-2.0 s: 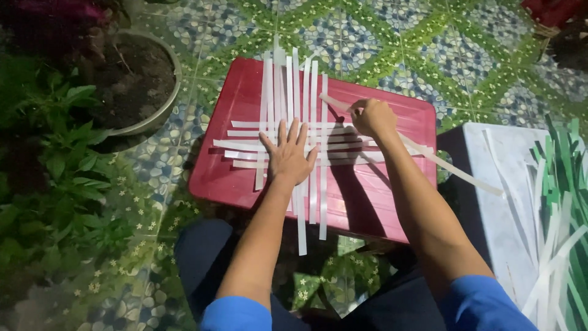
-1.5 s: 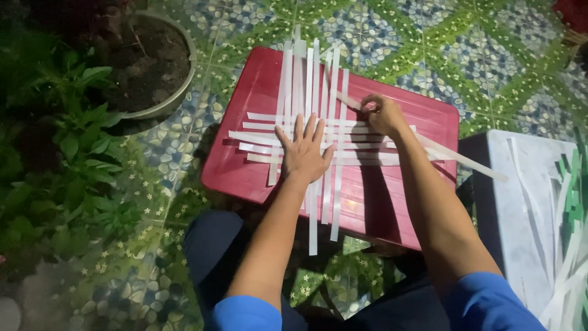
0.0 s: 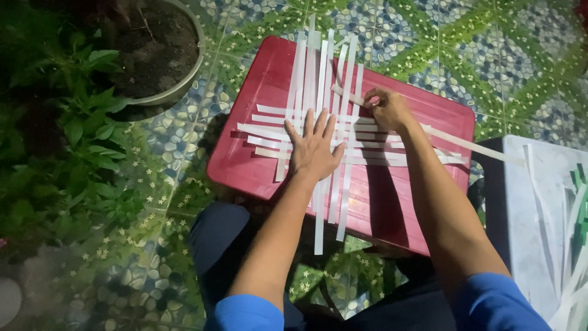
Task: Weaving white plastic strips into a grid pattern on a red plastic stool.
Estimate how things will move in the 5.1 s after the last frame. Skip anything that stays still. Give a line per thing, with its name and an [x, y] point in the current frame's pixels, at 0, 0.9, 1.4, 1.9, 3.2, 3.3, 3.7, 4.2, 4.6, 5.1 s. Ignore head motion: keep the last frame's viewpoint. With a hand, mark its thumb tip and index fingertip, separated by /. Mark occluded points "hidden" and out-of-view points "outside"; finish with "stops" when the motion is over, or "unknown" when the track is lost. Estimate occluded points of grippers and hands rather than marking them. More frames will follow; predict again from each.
long cream-white plastic strip: [426, 129] [423, 134] [424, 130] [428, 127] [409, 112] [411, 110] [407, 115] [403, 114] [401, 117] [402, 120]
left hand: [343, 144]/[334, 116] [335, 139]/[323, 116] [339, 141]/[322, 114] [341, 140]/[325, 112] [340, 138]/[323, 112] [339, 138]/[323, 112] [339, 138]/[323, 112] [325, 150]/[321, 131] [338, 144]/[321, 111] [338, 142]/[321, 110]
right hand: [370, 109]/[359, 101] [362, 109]/[354, 101] [364, 105]/[352, 100] [366, 107]/[352, 102] [363, 102]/[352, 100] [363, 99]/[351, 98] [354, 94]/[348, 92] [330, 88]/[328, 96] [337, 93]/[336, 89] [341, 97]/[339, 87]

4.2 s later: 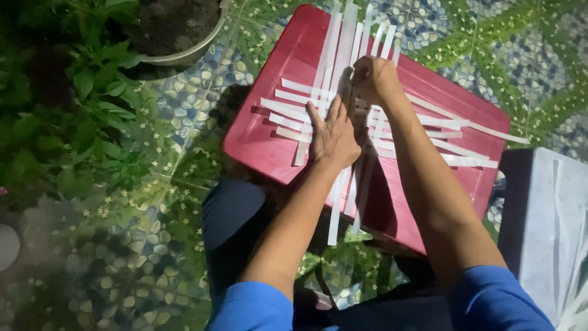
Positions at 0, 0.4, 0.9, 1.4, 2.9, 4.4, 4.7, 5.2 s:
long cream-white plastic strip: [441, 112] [439, 115] [440, 119] [443, 131] [431, 111] [433, 111] [432, 103] [429, 90]
extra-long white plastic strip: [344, 99] [344, 99] [344, 99] [344, 99] [341, 94] [339, 85] stops
left hand: [349, 140]/[347, 118] [364, 135]/[351, 97] [365, 133]/[351, 96] [363, 132]/[351, 99] [335, 131]/[341, 115] [360, 130]/[349, 104] stops
right hand: [362, 73]/[358, 81] [370, 79]/[369, 75] [374, 84]/[373, 73] [368, 91]/[373, 73] [343, 50]/[355, 8] [346, 85]/[336, 72] [347, 84]/[345, 68] [346, 87]/[342, 56]

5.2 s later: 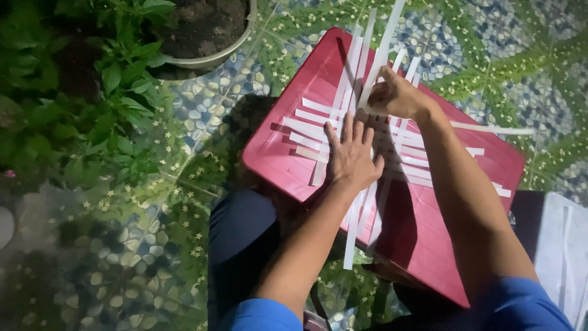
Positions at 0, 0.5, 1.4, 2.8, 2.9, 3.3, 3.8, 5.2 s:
long cream-white plastic strip: [453, 124] [449, 127] [436, 124] [431, 126] [431, 125] [431, 126] [430, 123] [430, 133]
extra-long white plastic strip: [361, 109] [360, 108] [357, 112] [350, 117] stops
left hand: [380, 156]/[370, 129] [375, 164]/[368, 137] [365, 162]/[359, 152] [381, 148]/[366, 114] [379, 147]/[366, 114] [384, 149]/[365, 115] [346, 170]/[350, 153] [369, 161]/[364, 136]
right hand: [372, 112]/[371, 82] [371, 112]/[370, 87] [355, 104]/[382, 46] [347, 94]/[358, 28] [346, 91]/[358, 23] [343, 92]/[354, 22] [342, 92]/[339, 12] [361, 96]/[352, 53]

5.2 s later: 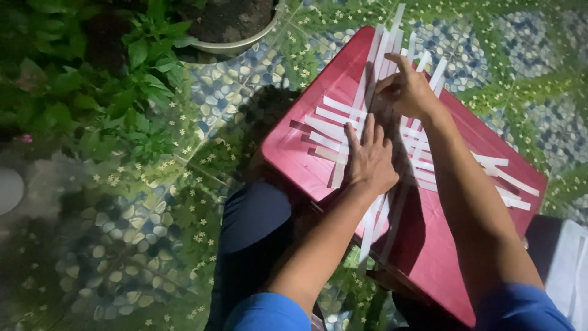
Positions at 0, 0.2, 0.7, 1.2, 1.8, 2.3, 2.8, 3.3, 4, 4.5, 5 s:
long cream-white plastic strip: [458, 147] [457, 145] [456, 125] [454, 124] [453, 116] [443, 110] [446, 114] [442, 125] [435, 125] [433, 126] [419, 119]
left hand: [390, 169]/[387, 142] [384, 164]/[382, 151] [381, 161]/[378, 158] [379, 161]/[393, 122] [380, 156]/[378, 151] [380, 158]/[376, 151] [401, 152]/[388, 119] [405, 153]/[392, 120] [403, 155]/[394, 123] stops
right hand: [389, 101]/[387, 56] [384, 97]/[385, 64] [386, 105]/[383, 73] [381, 100]/[383, 78] [385, 114]/[384, 86] [370, 107]/[370, 70] [429, 117]/[424, 110] [421, 121]/[421, 114] [421, 124]/[419, 113] [437, 130]/[433, 125] [426, 124]/[422, 119]

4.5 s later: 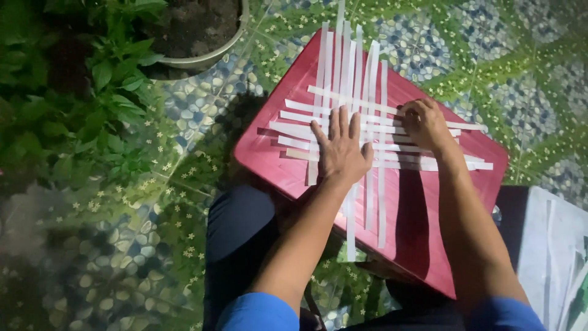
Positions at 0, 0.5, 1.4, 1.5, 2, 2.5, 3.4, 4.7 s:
long cream-white plastic strip: [397, 111] [383, 106] [383, 105] [384, 108] [380, 106] [380, 106] [394, 118] [403, 118]
left hand: [369, 143]/[356, 114] [370, 143]/[357, 114] [346, 149]/[344, 147] [345, 150]/[340, 146] [346, 147]/[334, 133] [346, 148]/[333, 139] [332, 114]/[332, 83] [338, 129]/[335, 104]
right hand: [402, 115]/[397, 110] [390, 110]/[386, 106] [340, 103]/[337, 98] [338, 102]/[337, 94] [338, 107]/[335, 98] [335, 103]/[332, 101] [352, 117]/[356, 110] [348, 119]/[357, 111]

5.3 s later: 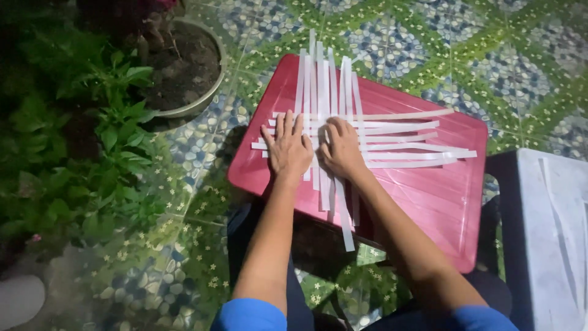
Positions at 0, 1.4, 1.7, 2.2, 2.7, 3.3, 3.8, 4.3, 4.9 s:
right hand: [323, 143]/[324, 128] [327, 162]/[324, 156] [324, 162]/[319, 149] [328, 161]/[322, 149] [326, 163]/[322, 152] [329, 163]/[330, 144] stops

